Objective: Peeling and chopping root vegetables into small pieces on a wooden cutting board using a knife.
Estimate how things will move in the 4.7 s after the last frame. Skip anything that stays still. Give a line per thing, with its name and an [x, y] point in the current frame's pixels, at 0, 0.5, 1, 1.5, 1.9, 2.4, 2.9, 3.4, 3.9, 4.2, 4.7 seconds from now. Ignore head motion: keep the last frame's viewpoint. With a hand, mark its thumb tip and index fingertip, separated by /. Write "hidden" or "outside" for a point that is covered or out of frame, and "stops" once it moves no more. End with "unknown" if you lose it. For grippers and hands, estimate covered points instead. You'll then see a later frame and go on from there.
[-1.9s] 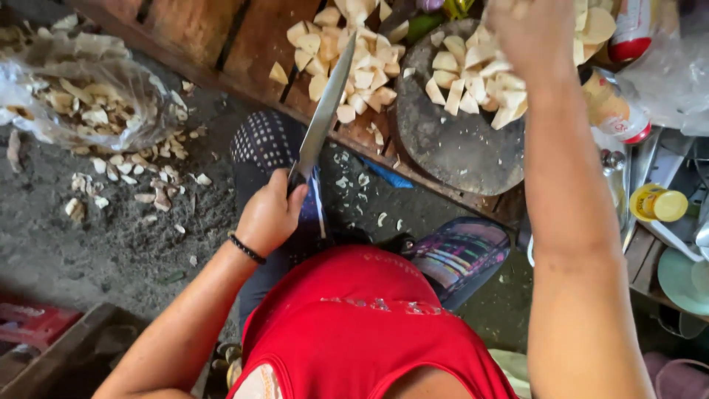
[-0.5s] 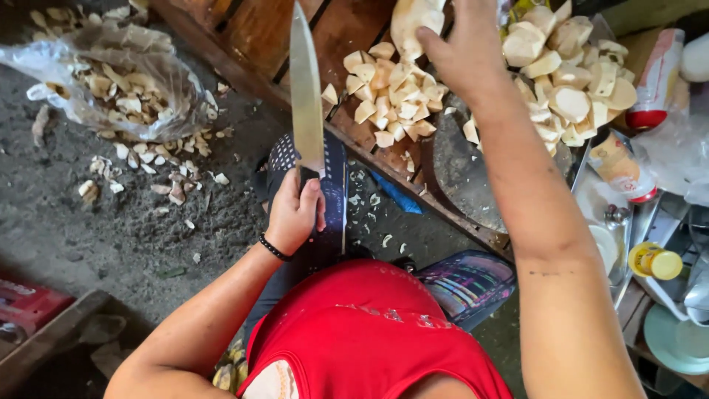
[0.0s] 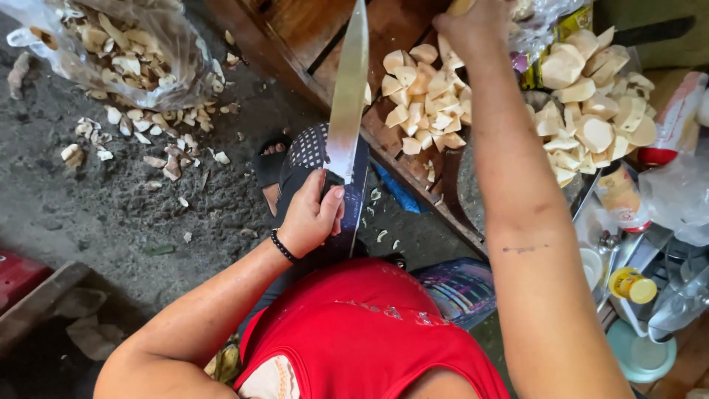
large kitchen knife with black handle: [348, 102] [354, 97] [374, 123] [502, 224] [528, 229] [526, 233] [542, 223] [527, 205] [483, 187] [492, 205] [502, 212]
large peeled root vegetable: [456, 28] [630, 73] [517, 232] [512, 232] [503, 222] [491, 218] [489, 215] [556, 206] [564, 219] stops
rounded root vegetable end piece: hidden hidden hidden hidden hidden hidden hidden [520, 214] [524, 202] [506, 205] [486, 210]
left hand: [339, 189]/[333, 193] [345, 187]/[343, 189] [356, 188]/[350, 185] [448, 254]/[446, 233] [471, 243]/[466, 235] [467, 246]/[461, 242] [480, 228]/[485, 226] [477, 234]/[462, 222] [422, 237]/[406, 229] [434, 240]/[420, 232] [451, 224]/[448, 209]
right hand: [434, 19]/outside [665, 88]/outside [536, 235]/[559, 241] [505, 265]/[556, 229] [499, 250]/[537, 240] [494, 246]/[530, 238] [493, 244]/[526, 236] [562, 235]/[596, 230] [525, 214]/[540, 192] [525, 216]/[527, 202] [483, 220]/[544, 219]

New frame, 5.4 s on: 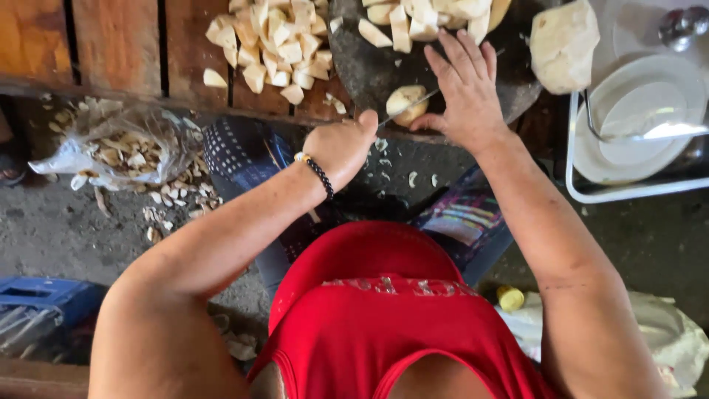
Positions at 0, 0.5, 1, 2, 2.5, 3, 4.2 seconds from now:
large kitchen knife with black handle: [432, 94] [367, 78] [236, 93] [225, 90] [218, 92] [219, 94] [448, 99]
large peeled root vegetable: [564, 47] [564, 47] [564, 47] [564, 47] [562, 33] [559, 31] [494, 79]
rounded root vegetable end piece: [407, 104] [407, 104] [402, 35] outside outside outside hidden
left hand: [363, 140]/[362, 130] [336, 154]/[319, 148] [257, 177]/[248, 171] [249, 173]/[246, 164] [246, 172]/[247, 173] [247, 172]/[248, 176] [390, 169]/[379, 153]
right hand: [407, 130]/[429, 48] [402, 132]/[422, 74] [392, 62]/[410, 17] outside [529, 46]/[600, 6] [515, 64]/[596, 7] [470, 118]/[525, 68]

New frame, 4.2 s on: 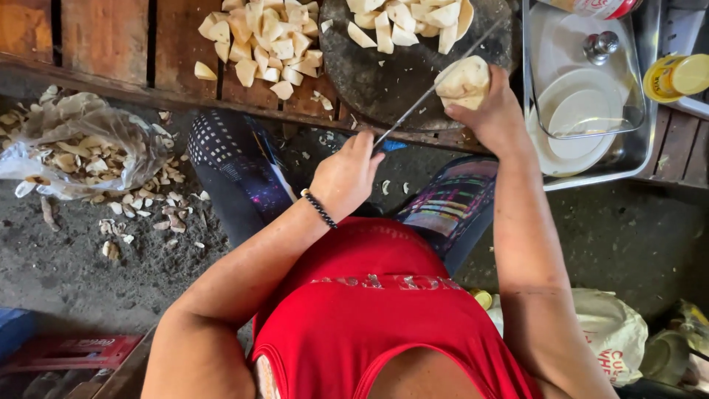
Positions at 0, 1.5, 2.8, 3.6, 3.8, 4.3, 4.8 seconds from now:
large kitchen knife with black handle: [430, 91] [469, 78] [464, 78] [429, 93] [436, 77] [462, 97] [464, 97]
large peeled root vegetable: [463, 82] [444, 94] [441, 92] [444, 102] [445, 104] [442, 103] [438, 105]
left hand: [380, 156]/[369, 143] [395, 134]/[404, 121] [388, 133]/[401, 115] [385, 132]/[373, 124] [394, 126]/[381, 117] [393, 145]/[395, 137] [377, 150]/[398, 133]
right hand: [447, 111]/[490, 69] [423, 129]/[464, 94] [422, 120]/[465, 91] [428, 127]/[469, 88] [428, 132]/[475, 85] [428, 133]/[470, 104] [428, 134]/[468, 108]

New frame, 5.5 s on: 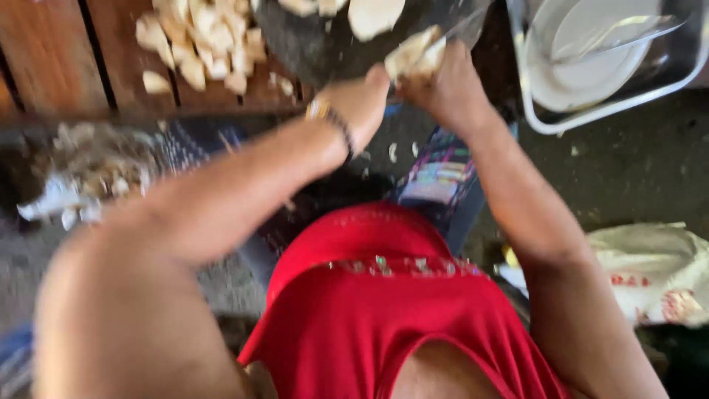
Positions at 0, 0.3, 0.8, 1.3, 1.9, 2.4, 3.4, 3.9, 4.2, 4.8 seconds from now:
large kitchen knife with black handle: [432, 47] [436, 45] [405, 68] [403, 22] [417, 33] [427, 47] [455, 39] [444, 53] [439, 38] [426, 12]
large peeled root vegetable: [417, 55] [424, 53] [425, 68] [416, 47] [415, 46] [440, 41] [434, 34] [423, 47] [405, 53] [442, 59]
left hand: [380, 66]/[374, 120] [371, 112]/[382, 87] [335, 131]/[341, 127] [364, 101]/[348, 102] [380, 115]/[361, 109] [390, 114]/[372, 110] [371, 116]/[381, 96] [359, 109]/[372, 93] [381, 79]/[375, 89] [383, 83]/[368, 77]
right hand: [402, 79]/[421, 74] [407, 96]/[445, 45] [402, 91]/[404, 65] [405, 69]/[428, 37] [402, 83]/[436, 26] [437, 68]/[459, 26] [435, 66]/[448, 30] [435, 90]/outside [407, 71]/[393, 27] [443, 57]/[459, 62]

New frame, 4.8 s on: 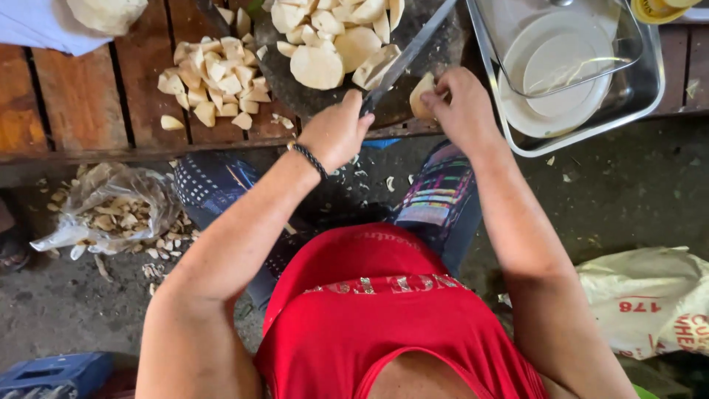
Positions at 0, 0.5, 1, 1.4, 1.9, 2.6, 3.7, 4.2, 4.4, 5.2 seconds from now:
large kitchen knife with black handle: [405, 58] [420, 74] [415, 75] [424, 68] [239, 131] [206, 111] [197, 111] [311, 117] [362, 100] [399, 65]
large peeled root vegetable: [423, 96] [419, 90] [417, 88] [445, 88] outside hidden hidden hidden hidden hidden
small root vegetable chunk: hidden hidden hidden [397, 79] [397, 79] [397, 79] [397, 79] [397, 68] [401, 62] [398, 75]
left hand: [372, 118]/[358, 112] [391, 139]/[379, 139] [375, 160]/[377, 147] [396, 130]/[385, 132] [255, 203]/[244, 202] [243, 178]/[237, 182] [240, 177]/[234, 181] [306, 191]/[294, 183] [341, 180]/[327, 168] [368, 132]/[352, 121]
right hand: [424, 94]/[439, 98] [422, 81]/[433, 67] [419, 83]/[430, 64] [462, 83]/[458, 63] outside outside outside [399, 81]/[419, 41] [401, 73]/[420, 42] [411, 80]/[417, 61]

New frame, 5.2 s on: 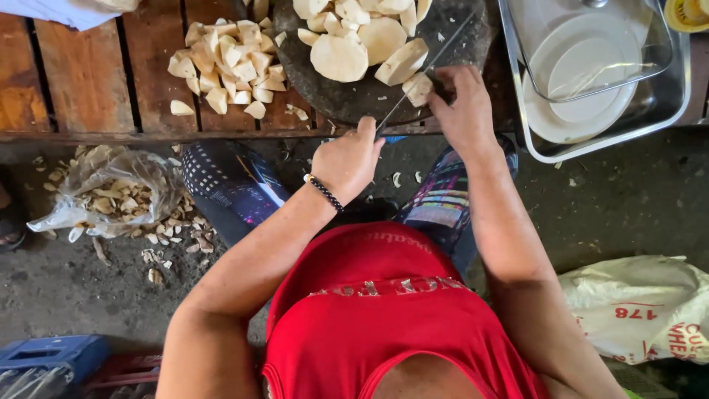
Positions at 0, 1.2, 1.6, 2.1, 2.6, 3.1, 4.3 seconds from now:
large kitchen knife with black handle: [419, 78] [211, 117] [201, 127] [198, 130] [194, 129] [267, 123] [424, 88]
thick round root vegetable slice: [338, 58] [338, 58] [338, 58] [338, 58] [393, 64] [438, 94] [436, 93]
small root vegetable chunk: [418, 89] [399, 112] [244, 83] hidden hidden hidden hidden
left hand: [382, 143]/[366, 131] [239, 194]/[230, 196] [233, 193]/[227, 191] [227, 195]/[229, 199] [225, 195]/[227, 202] [269, 200]/[258, 181] [389, 141]/[376, 138]
right hand: [429, 93]/[437, 74] [394, 131]/[400, 99] [248, 89]/[242, 56] [296, 77]/[299, 9] [379, 91]/[393, 32] [449, 120]/[461, 64] [425, 121]/[458, 71]

